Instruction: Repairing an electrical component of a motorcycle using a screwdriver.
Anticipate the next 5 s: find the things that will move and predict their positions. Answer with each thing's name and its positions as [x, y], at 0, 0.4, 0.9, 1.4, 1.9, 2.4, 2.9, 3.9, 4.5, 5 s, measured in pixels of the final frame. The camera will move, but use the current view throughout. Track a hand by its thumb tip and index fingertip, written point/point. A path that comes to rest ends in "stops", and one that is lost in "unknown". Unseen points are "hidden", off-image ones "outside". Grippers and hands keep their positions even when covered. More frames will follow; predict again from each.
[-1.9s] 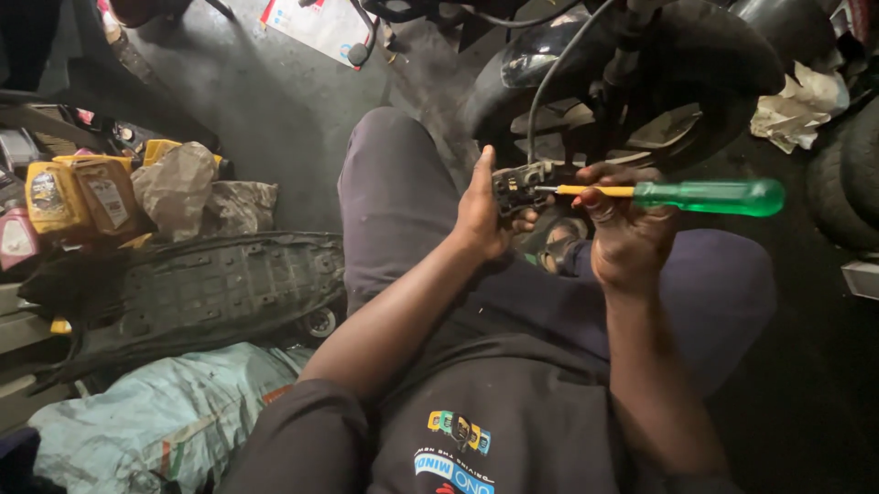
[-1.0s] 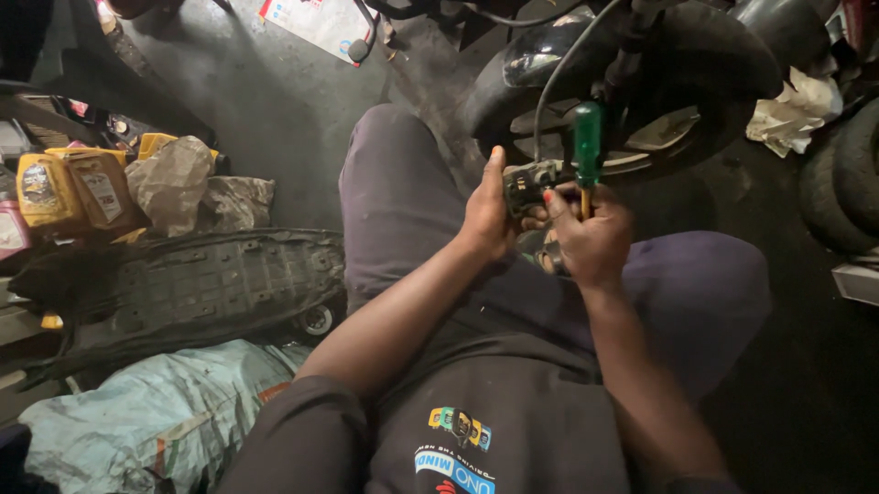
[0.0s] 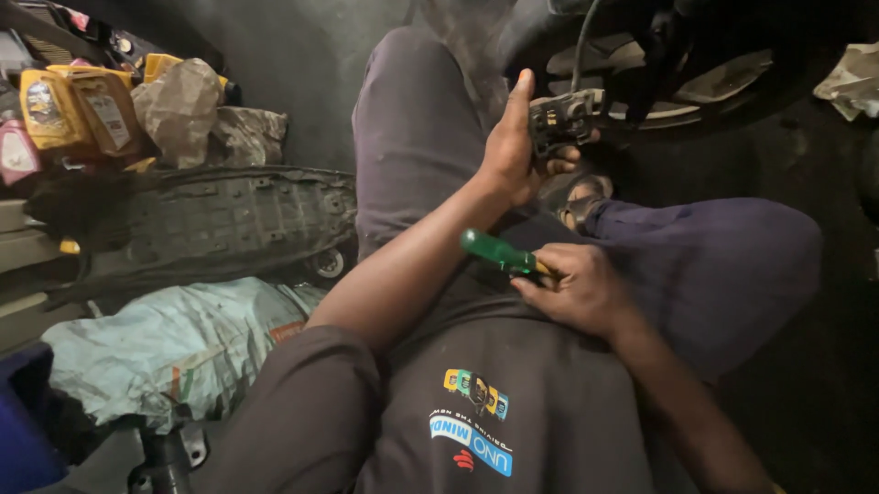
black and grey motorcycle component with attached cable: [563, 119] [562, 123] [585, 138] [598, 152] [597, 151] [604, 147] [606, 147] [545, 138] [542, 125] [531, 109]
screwdriver with green handle and yellow shaft: [522, 263] [569, 209] [653, 131] [690, 113] [686, 116] [684, 122] [702, 119] [611, 221] [580, 212] [679, 272]
left hand: [522, 74]/[582, 102] [521, 74]/[587, 103] [545, 92]/[606, 121] [573, 119]/[612, 125] [578, 123]/[612, 120] [580, 125]/[612, 121] [582, 129]/[615, 115] [530, 102]/[577, 108] [522, 94]/[571, 96] [515, 78]/[564, 77]
right hand: [519, 281]/[529, 274] [550, 242]/[549, 238] [605, 165]/[622, 147] [630, 143]/[642, 138] [631, 143]/[636, 146] [630, 148]/[637, 153] [647, 150]/[650, 152] [624, 244]/[634, 269] [646, 274]/[643, 273] [757, 305]/[732, 294]

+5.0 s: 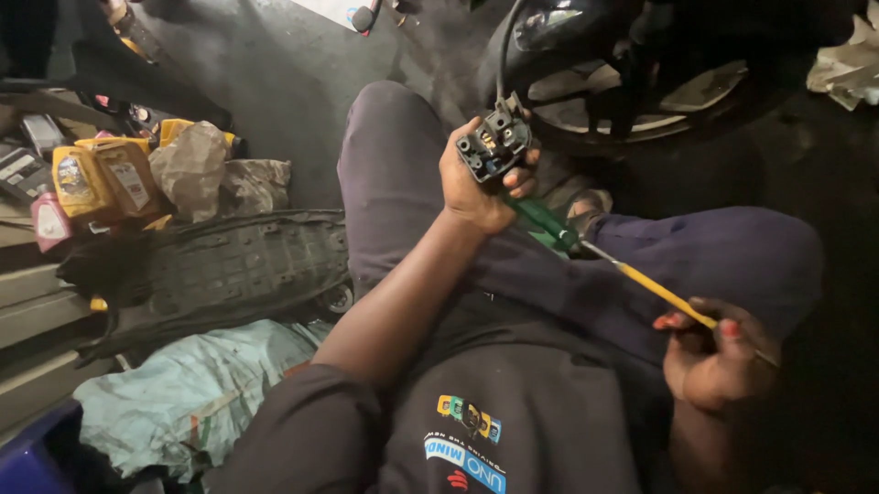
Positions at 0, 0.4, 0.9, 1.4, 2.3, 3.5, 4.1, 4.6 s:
black and grey motorcycle component with attached cable: [494, 144] [493, 147] [494, 146] [504, 144] [515, 132] [522, 153] [511, 151] [510, 152]
screwdriver with green handle and yellow shaft: [652, 287] [612, 281] [605, 264] [585, 253] [572, 247] [653, 271] [556, 265] [556, 255]
left hand: [477, 118]/[520, 114] [475, 120]/[521, 115] [473, 118]/[519, 112] [482, 123]/[523, 120] [482, 117]/[515, 116] [495, 122]/[538, 120] [486, 116]/[535, 109] [486, 122]/[531, 114]
right hand: [736, 314]/[712, 304] [677, 301]/[650, 294] [678, 299]/[650, 286] [663, 292]/[627, 272] [627, 303]/[612, 301] [673, 253]/[641, 268] [579, 320]/[575, 276] [589, 317]/[579, 270]

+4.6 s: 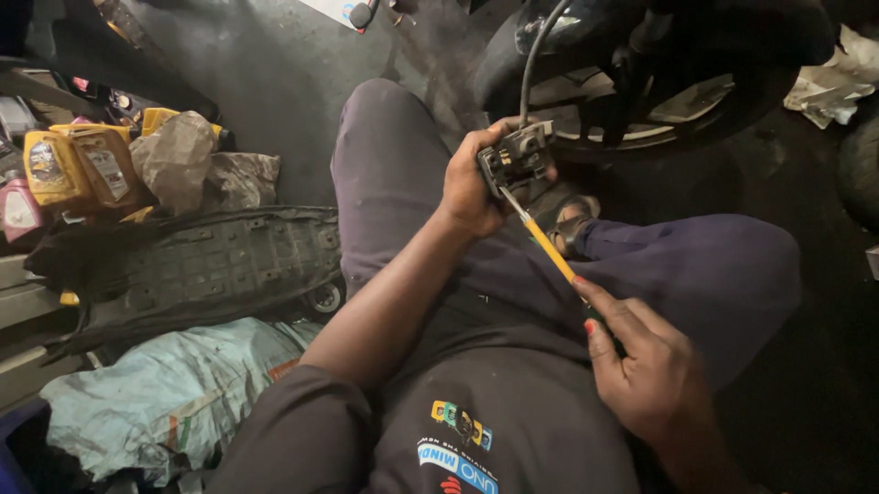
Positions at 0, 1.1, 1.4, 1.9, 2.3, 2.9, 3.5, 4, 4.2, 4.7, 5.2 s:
screwdriver with green handle and yellow shaft: [559, 262] [565, 247] [560, 246] [566, 240] [564, 240] [565, 247] [567, 255] stops
right hand: [589, 325]/[581, 279] [583, 314]/[582, 263] [570, 307]/[573, 255] [579, 301]/[580, 251] [573, 305]/[582, 255] [572, 288]/[586, 260] [570, 305]/[582, 279] stops

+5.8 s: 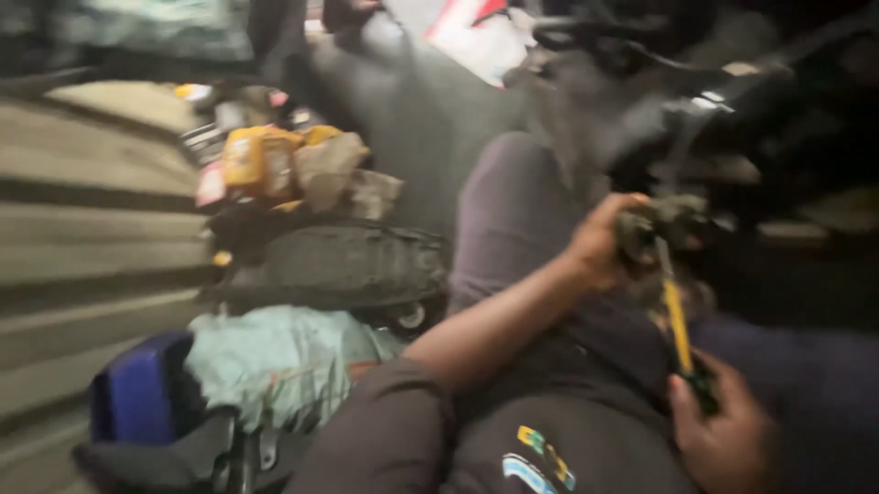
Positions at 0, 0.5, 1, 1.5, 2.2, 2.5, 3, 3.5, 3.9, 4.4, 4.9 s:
black and grey motorcycle component with attached cable: [659, 226] [635, 217] [608, 228] [611, 229] [606, 239] [605, 243] [620, 235] [641, 252] [649, 255] [648, 260] [653, 254]
screwdriver with green handle and yellow shaft: [679, 327] [665, 324] [664, 324] [674, 316] [692, 343] [690, 347] [761, 324] [726, 265] [748, 272] [749, 275] [766, 256]
left hand: [630, 194]/[649, 200] [607, 182]/[654, 197] [605, 189]/[658, 221] [606, 195]/[650, 219] [611, 201]/[653, 241] [614, 206]/[649, 246] [617, 201]/[669, 233] [626, 220]/[668, 236] [629, 227]/[666, 238] [622, 231]/[663, 233] [629, 230]/[670, 242]
right hand: [668, 375]/[688, 348] [666, 374]/[680, 345] [662, 372]/[679, 332] [677, 371]/[695, 326] [699, 399]/[707, 341] [709, 403]/[700, 347] [696, 349]/[709, 337] [653, 278]/[690, 263] [668, 278]/[694, 271] [669, 279]/[694, 276] [688, 268]/[695, 266]

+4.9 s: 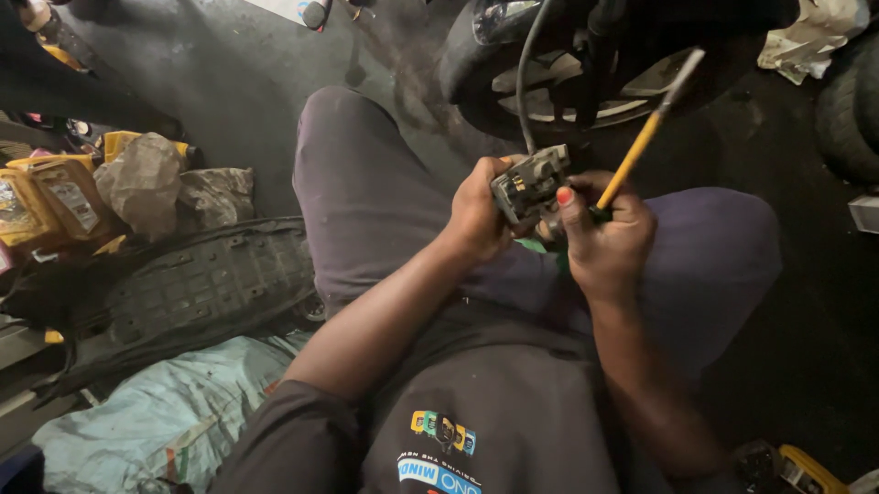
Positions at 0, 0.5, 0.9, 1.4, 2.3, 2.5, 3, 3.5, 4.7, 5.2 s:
black and grey motorcycle component with attached cable: [530, 184] [527, 186] [531, 185] [530, 190] [528, 189] [527, 188] [514, 198] [510, 199] [523, 184] [480, 164]
screwdriver with green handle and yellow shaft: [628, 162] [628, 163] [627, 165] [635, 176] [630, 171] [615, 195] [569, 237] [586, 212] [603, 185] [580, 238]
left hand: [505, 164]/[545, 166] [505, 167]/[543, 173] [503, 163]/[542, 167] [505, 166]/[545, 170] [509, 163]/[552, 173] [512, 152]/[548, 166] [499, 136]/[545, 170] [481, 126]/[543, 167] [473, 128]/[547, 150] [435, 111]/[505, 128]
right hand: [560, 192]/[569, 187] [562, 194]/[563, 187] [559, 196]/[569, 187] [563, 200]/[576, 191] [557, 202]/[568, 190] [540, 210]/[566, 194] [510, 236]/[538, 220] [504, 241]/[557, 195] [552, 215]/[565, 191] [576, 282]/[571, 245]

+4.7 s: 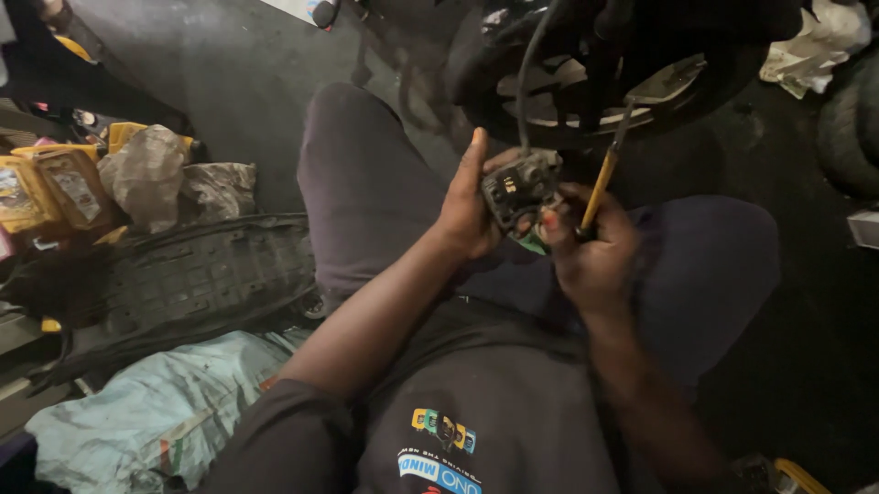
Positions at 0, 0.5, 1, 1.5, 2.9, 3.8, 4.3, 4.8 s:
black and grey motorcycle component with attached cable: [521, 188] [478, 167] [480, 165] [483, 163] [477, 157] [520, 162] [483, 161] [477, 156]
screwdriver with green handle and yellow shaft: [599, 191] [575, 243] [520, 270] [517, 261] [517, 249] [568, 221] [546, 236] [515, 265]
left hand: [471, 131]/[544, 155] [435, 113]/[504, 132] [446, 118]/[505, 127] [461, 132]/[505, 129] [456, 127]/[500, 122] [484, 184]/[527, 118] [458, 135]/[505, 115] [452, 126]/[497, 121]
right hand: [549, 219]/[561, 196] [570, 286]/[566, 250] [532, 318]/[532, 260] [527, 311]/[526, 255] [526, 291]/[525, 240] [546, 246]/[539, 235] [543, 289]/[531, 249] [528, 317]/[522, 253]

